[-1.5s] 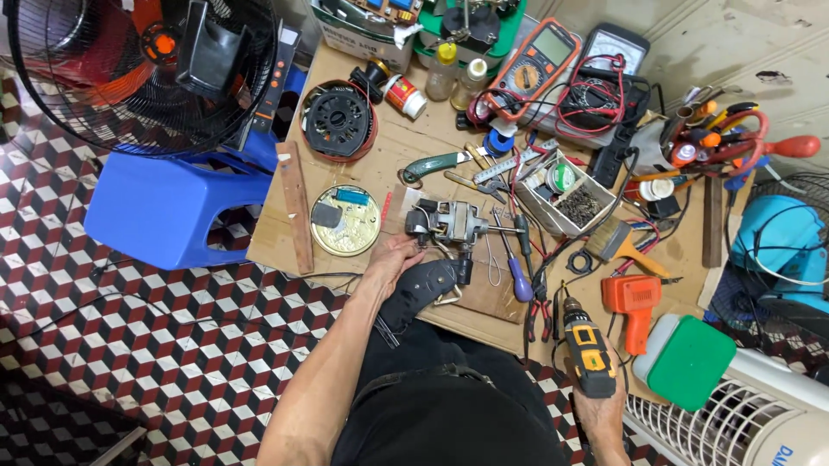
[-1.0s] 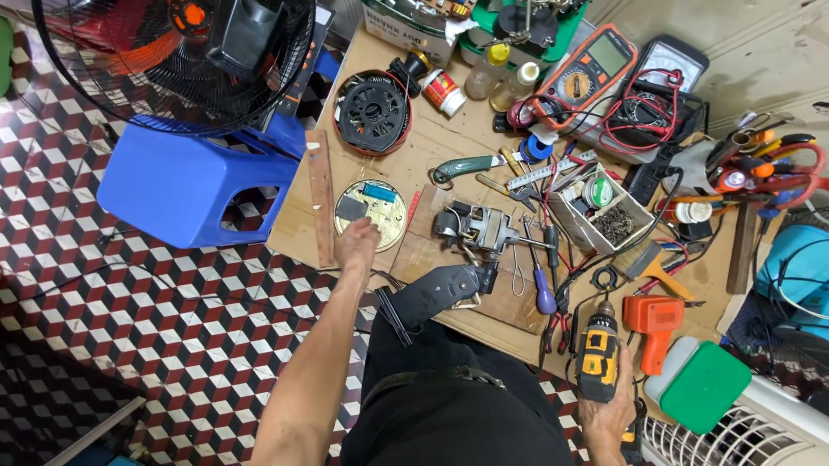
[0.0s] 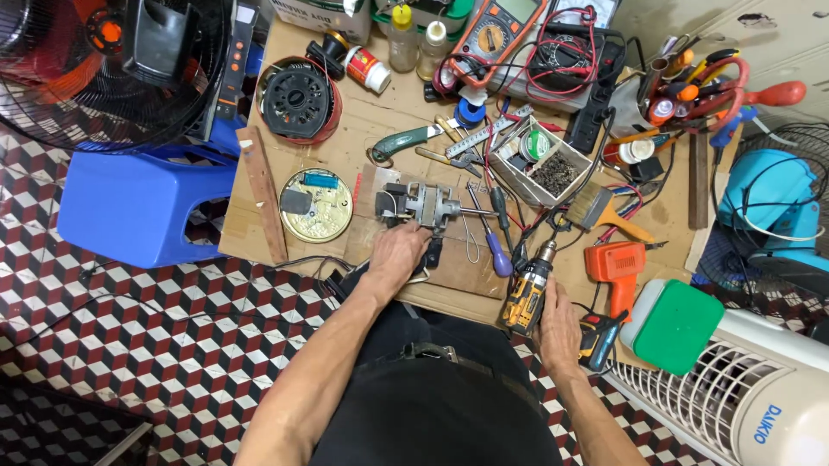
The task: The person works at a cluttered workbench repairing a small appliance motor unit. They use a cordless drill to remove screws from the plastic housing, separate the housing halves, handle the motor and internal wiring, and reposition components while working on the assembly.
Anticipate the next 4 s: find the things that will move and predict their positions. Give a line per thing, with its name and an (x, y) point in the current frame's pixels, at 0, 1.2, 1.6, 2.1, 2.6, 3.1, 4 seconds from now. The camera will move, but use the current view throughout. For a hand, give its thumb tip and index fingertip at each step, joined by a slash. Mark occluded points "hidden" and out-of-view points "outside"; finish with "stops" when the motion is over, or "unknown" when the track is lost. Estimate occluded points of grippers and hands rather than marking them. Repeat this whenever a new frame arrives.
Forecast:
yellow and black cordless drill: (541, 306) (544, 304) (543, 306) (530, 303) (527, 291) stops
grey metal fan motor: (418, 205) (418, 205) (418, 205) (418, 205) (420, 201) (420, 197) (426, 186)
left hand: (428, 244)/(428, 237) (424, 248)/(426, 245) (428, 249)/(429, 245) (376, 246)/(369, 229) (403, 290)/(388, 235) (392, 286)/(388, 234) (388, 282)/(389, 240)
right hand: (541, 327)/(554, 276) (544, 329)/(558, 280) (544, 329)/(560, 279) (526, 281)/(540, 254) (433, 227)/(445, 171) (431, 226)/(436, 175) (436, 215)/(443, 165)

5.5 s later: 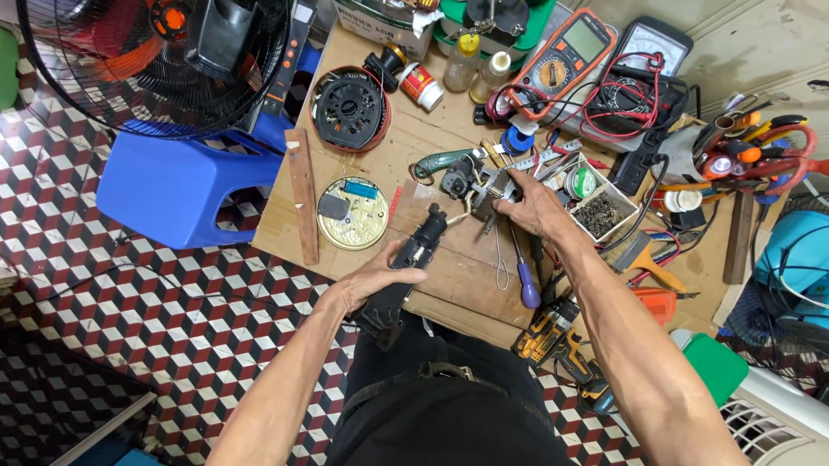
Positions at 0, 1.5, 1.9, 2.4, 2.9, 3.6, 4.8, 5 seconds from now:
grey metal fan motor: (482, 186) (491, 234) (477, 247) (471, 240) (472, 242) (469, 240) (480, 252) (486, 252)
black plastic fan neck housing: (404, 272) (371, 236) (363, 233) (372, 199) (388, 133) (417, 140) stops
left hand: (420, 276)/(413, 247) (385, 220)/(383, 213) (378, 217)/(374, 207) (385, 220)/(377, 197) (414, 156)/(419, 152) (426, 203)/(429, 178) (478, 251)/(476, 228) (490, 239)/(489, 228)
right hand: (496, 206)/(508, 171) (466, 249)/(523, 240) (450, 263)/(504, 253) (448, 261)/(482, 250) (449, 264)/(480, 259) (491, 264)/(510, 257) (510, 240)/(509, 235) (511, 241)/(509, 235)

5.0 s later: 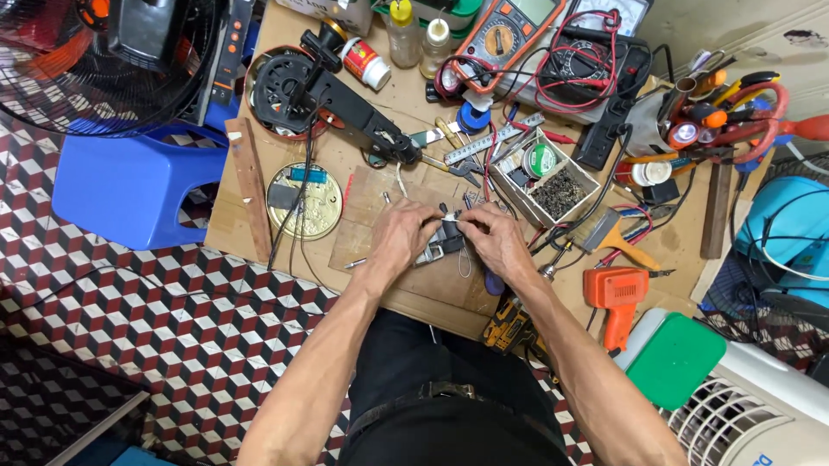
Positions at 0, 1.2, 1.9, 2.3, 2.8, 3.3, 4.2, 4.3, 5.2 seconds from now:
grey metal fan motor: (437, 239) (415, 247) (399, 238) (398, 236) (399, 249) (410, 255) (418, 247) (419, 247) (423, 237)
left hand: (440, 226)/(439, 215) (379, 252)/(391, 253) (364, 219)/(379, 228) (361, 219)/(376, 233) (362, 232)/(384, 245) (373, 237)/(394, 248) (405, 261)/(385, 233) stops
right hand: (461, 227)/(460, 221) (427, 270)/(444, 224) (404, 271)/(429, 233) (402, 274)/(429, 234) (398, 291)/(424, 256) (413, 297)/(434, 262) (429, 289)/(449, 253) (429, 290)/(449, 253) (433, 275)/(458, 236)

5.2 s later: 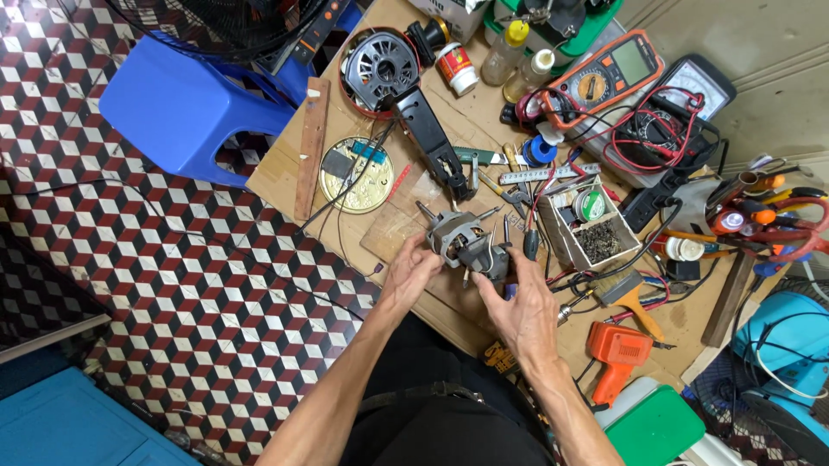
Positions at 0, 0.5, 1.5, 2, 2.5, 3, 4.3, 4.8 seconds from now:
grey metal fan motor: (465, 243) (471, 244) (469, 254) (474, 248) (477, 253) (487, 252) (478, 246) (488, 241)
left hand: (439, 262)/(422, 235) (434, 257)/(433, 243) (427, 273)/(425, 249) (415, 257)/(419, 237) (402, 247)/(404, 233) (416, 240)/(412, 236) (430, 241)/(436, 237) (437, 245)/(443, 234)
right hand: (478, 278)/(511, 249) (485, 259)/(527, 244) (518, 276)/(544, 246) (483, 290)/(487, 283) (476, 262)/(469, 262) (492, 255)/(486, 251) (472, 249)/(470, 246) (466, 249)/(493, 243)

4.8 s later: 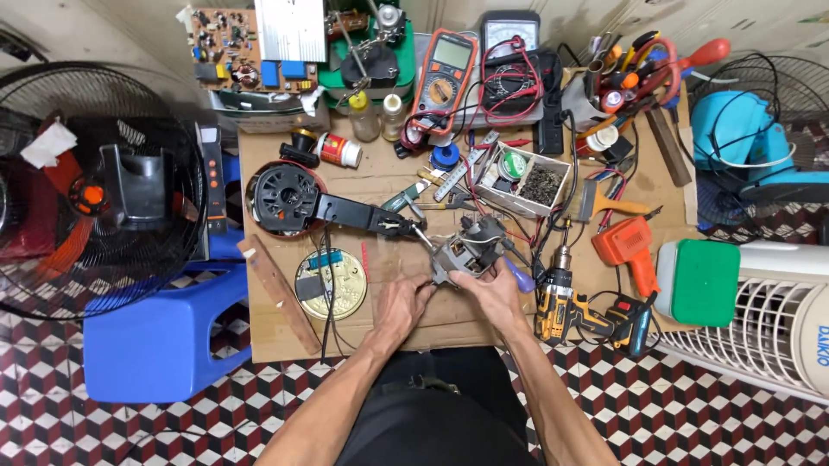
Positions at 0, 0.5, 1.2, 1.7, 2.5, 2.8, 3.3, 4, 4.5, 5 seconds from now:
grey metal fan motor: (465, 254) (464, 267) (458, 277) (466, 275) (458, 299) (453, 308) (438, 313) (440, 313) (448, 317) (447, 320)
thin black wire with connector: (334, 324) (334, 324) (334, 324) (334, 324) (336, 340) (334, 331) (333, 313) (333, 309) (333, 308) (299, 317)
left hand: (432, 289)/(430, 277) (426, 297)/(429, 283) (413, 322)/(410, 318) (391, 345)/(386, 339) (348, 360)/(324, 358) (344, 350)/(332, 348) (332, 320)/(326, 323) (337, 320)/(327, 321) (321, 306)/(319, 306) (262, 307)/(255, 288)
right hand: (454, 277)/(470, 254) (463, 280)/(465, 274) (467, 282)/(464, 280) (477, 279)/(476, 277) (472, 310)/(480, 284) (471, 312)/(482, 280) (441, 324)/(448, 294) (431, 320)/(434, 295) (435, 320)/(434, 302) (418, 315)/(418, 294)

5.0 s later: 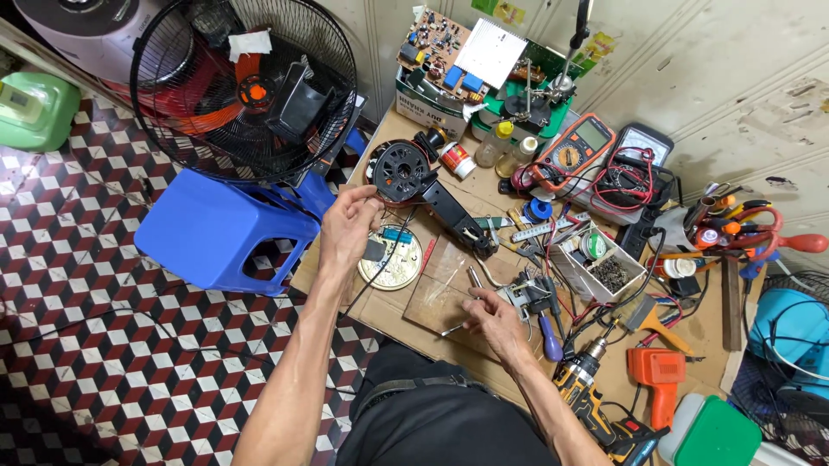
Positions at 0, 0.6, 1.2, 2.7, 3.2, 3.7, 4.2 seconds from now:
thin black wire with connector: (381, 239) (393, 238) (397, 239) (380, 263) (384, 270) (414, 255) (435, 251)
left hand: (376, 203)/(374, 190) (364, 207)/(368, 190) (365, 242)/(368, 226) (363, 288)/(368, 288) (388, 288)/(382, 280) (401, 277)/(395, 266) (394, 268)/(389, 258)
right hand: (467, 304)/(470, 292) (420, 271)/(411, 278) (408, 238)/(403, 233) (394, 262)/(389, 255) (386, 268)/(382, 257) (444, 233)/(442, 221) (503, 235)/(504, 220)

